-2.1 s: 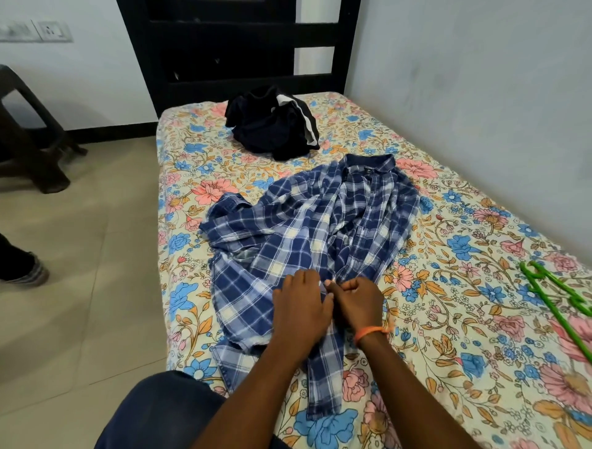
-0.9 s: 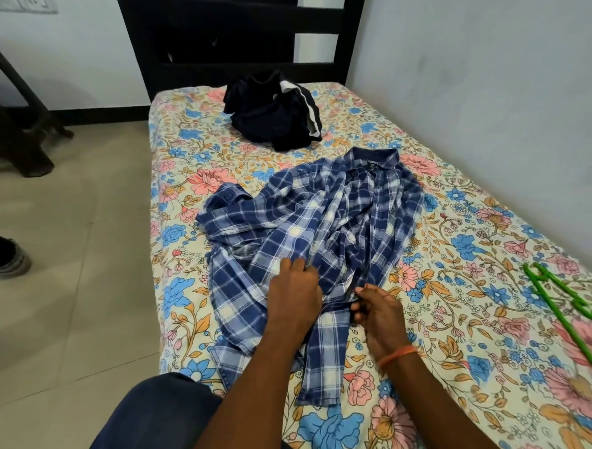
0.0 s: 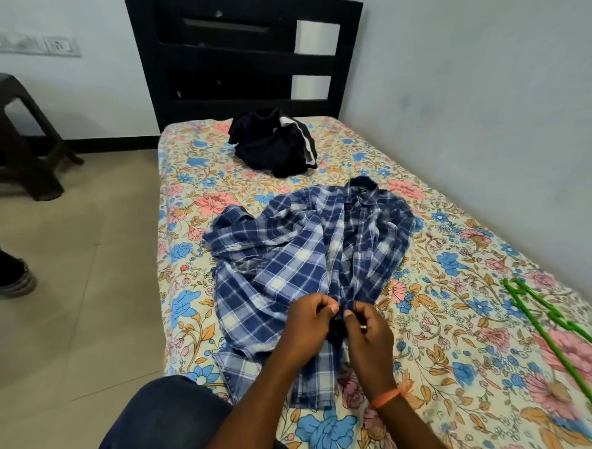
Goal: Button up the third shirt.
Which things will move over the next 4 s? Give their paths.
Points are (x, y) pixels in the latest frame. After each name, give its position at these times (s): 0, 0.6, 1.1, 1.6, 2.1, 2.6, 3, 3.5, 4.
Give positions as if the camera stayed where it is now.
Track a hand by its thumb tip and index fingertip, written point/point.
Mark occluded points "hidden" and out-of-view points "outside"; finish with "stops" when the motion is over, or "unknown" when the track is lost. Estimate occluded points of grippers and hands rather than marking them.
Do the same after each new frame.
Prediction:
left hand: (334, 302)/(340, 310) (328, 305)/(332, 314) (334, 307)/(336, 321) (322, 305)/(327, 314) (335, 316)/(339, 310) (332, 289)/(313, 306) (327, 282)/(328, 273) (317, 282)/(319, 294) (320, 285)/(319, 285)
right hand: (347, 312)/(343, 311) (341, 315)/(333, 314) (333, 317)/(337, 320) (328, 319)/(329, 321) (342, 288)/(348, 291) (355, 298)/(356, 294) (358, 297)/(355, 294) (356, 295)/(354, 293) (352, 295)/(351, 294)

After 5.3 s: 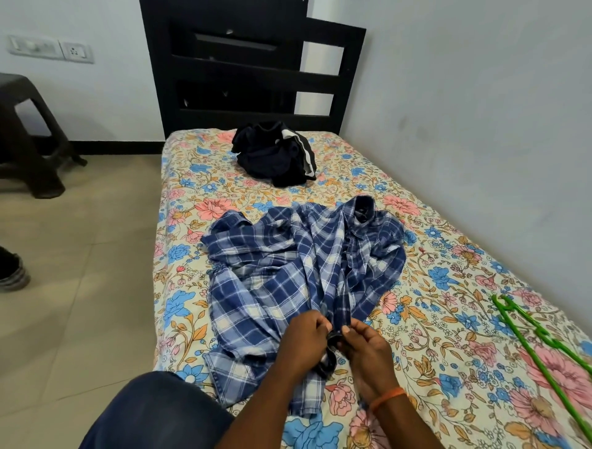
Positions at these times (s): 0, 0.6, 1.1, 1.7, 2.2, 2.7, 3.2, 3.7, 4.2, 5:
left hand: (327, 320)/(327, 333) (332, 321)/(332, 332) (328, 324)/(332, 336) (328, 325)/(328, 341) (325, 314)/(326, 333) (340, 324)/(330, 318) (325, 290)/(327, 297) (311, 293)/(311, 280) (326, 298)/(327, 293) (329, 314)/(334, 326)
right hand: (344, 333)/(346, 324) (341, 330)/(339, 329) (334, 336)/(331, 335) (333, 334)/(334, 334) (334, 331)/(331, 331) (336, 293)/(349, 296) (356, 305)/(356, 304) (349, 303)/(350, 302) (347, 305)/(349, 307) (340, 330)/(336, 326)

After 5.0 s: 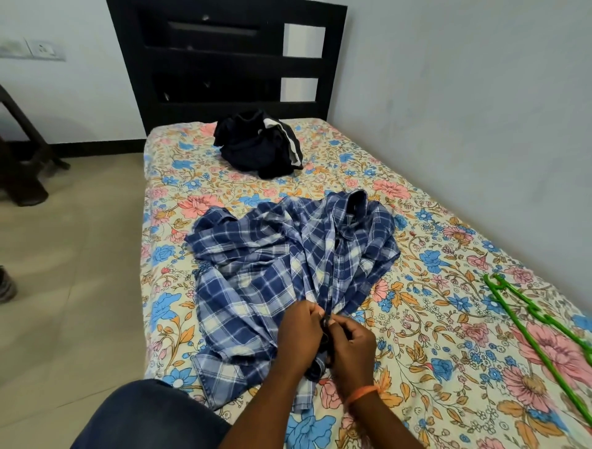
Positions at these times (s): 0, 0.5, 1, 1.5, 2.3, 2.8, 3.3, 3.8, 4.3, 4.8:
left hand: (318, 307)/(323, 319) (320, 307)/(325, 318) (325, 309)/(327, 312) (320, 307)/(322, 315) (333, 308)/(331, 310) (328, 288)/(313, 299) (323, 274)/(321, 284) (310, 280)/(311, 273) (309, 276)/(316, 284) (332, 305)/(334, 312)
right hand: (330, 321)/(326, 318) (326, 320)/(327, 321) (323, 318)/(325, 321) (322, 318)/(324, 319) (333, 291)/(336, 285) (335, 288)/(347, 283) (353, 290)/(351, 289) (352, 290)/(352, 289) (352, 291)/(353, 293) (344, 308)/(344, 306)

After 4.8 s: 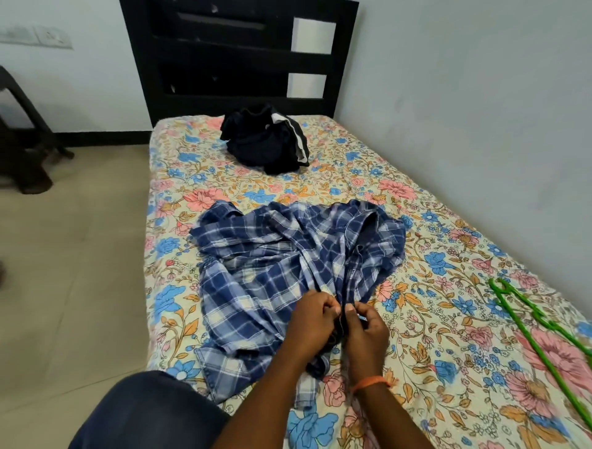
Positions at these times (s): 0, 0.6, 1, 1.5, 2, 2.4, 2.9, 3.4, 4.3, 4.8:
left hand: (337, 304)/(339, 311) (331, 301)/(336, 307) (331, 301)/(336, 303) (329, 302)/(336, 313) (328, 299)/(332, 309) (354, 312)/(350, 306) (331, 274)/(333, 287) (318, 284)/(328, 275) (334, 291)/(339, 298) (329, 289)/(335, 295)
right hand: (349, 307)/(348, 304) (337, 310)/(337, 305) (337, 311)/(339, 307) (335, 310)/(334, 312) (337, 311)/(333, 312) (347, 278)/(357, 281) (354, 290)/(355, 288) (350, 288)/(353, 283) (345, 296)/(345, 296) (351, 301)/(349, 300)

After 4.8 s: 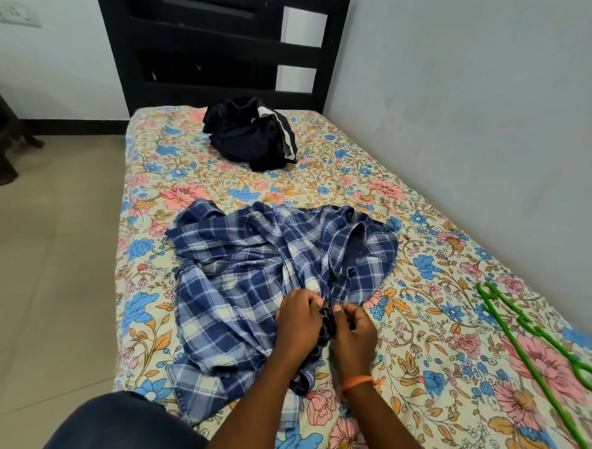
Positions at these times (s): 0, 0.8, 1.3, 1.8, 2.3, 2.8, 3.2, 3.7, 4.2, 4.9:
blue plaid shirt: (268, 285) (282, 277) (278, 271) (274, 265) (276, 262) (282, 272) (279, 286) (273, 290) (281, 286) (283, 297)
green plastic hanger: (549, 350) (549, 350) outside (482, 348) (465, 311) (466, 318) stops
left hand: (315, 296)/(321, 303) (332, 273)/(329, 274) (322, 285)/(314, 281) (327, 256)/(308, 247) (328, 247)/(327, 259) (343, 275)/(339, 284) (218, 271)/(222, 255) (218, 236)/(224, 247) (238, 281)/(234, 270) (256, 262)/(251, 272)
right hand: (338, 308)/(336, 307) (471, 329)/(467, 335) (533, 341)/(553, 344) (437, 308)/(443, 307) (454, 283)/(451, 291) (392, 255)/(387, 247) (228, 227)/(232, 213) (252, 251)/(244, 234) (257, 248)/(251, 234) (275, 283)/(258, 262)

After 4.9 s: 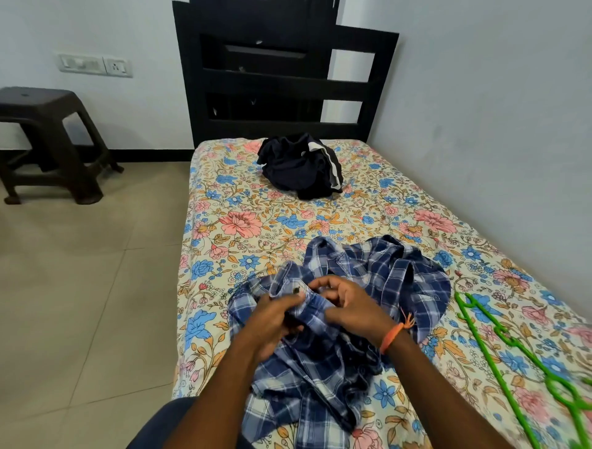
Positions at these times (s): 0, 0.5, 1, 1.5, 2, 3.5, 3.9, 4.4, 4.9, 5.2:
blue plaid shirt: (331, 329) (337, 341) (334, 330) (340, 323) (320, 339) (353, 315) (345, 310) (332, 320) (357, 295) (326, 306)
left hand: (308, 292)/(300, 300) (324, 326)/(321, 329) (281, 302)/(262, 290) (329, 297)/(318, 284) (321, 315)/(326, 297) (363, 262)/(330, 209) (329, 208)/(342, 218) (323, 221)/(328, 222) (299, 194)/(304, 204) (291, 212)/(281, 220)
right hand: (324, 315)/(309, 292) (337, 323)/(334, 324) (379, 308)/(379, 302) (417, 282)/(417, 282) (393, 271)/(386, 262) (385, 201)/(398, 208) (395, 238)/(399, 234) (366, 303)/(379, 310) (405, 256)/(417, 269) (370, 362)/(377, 362)

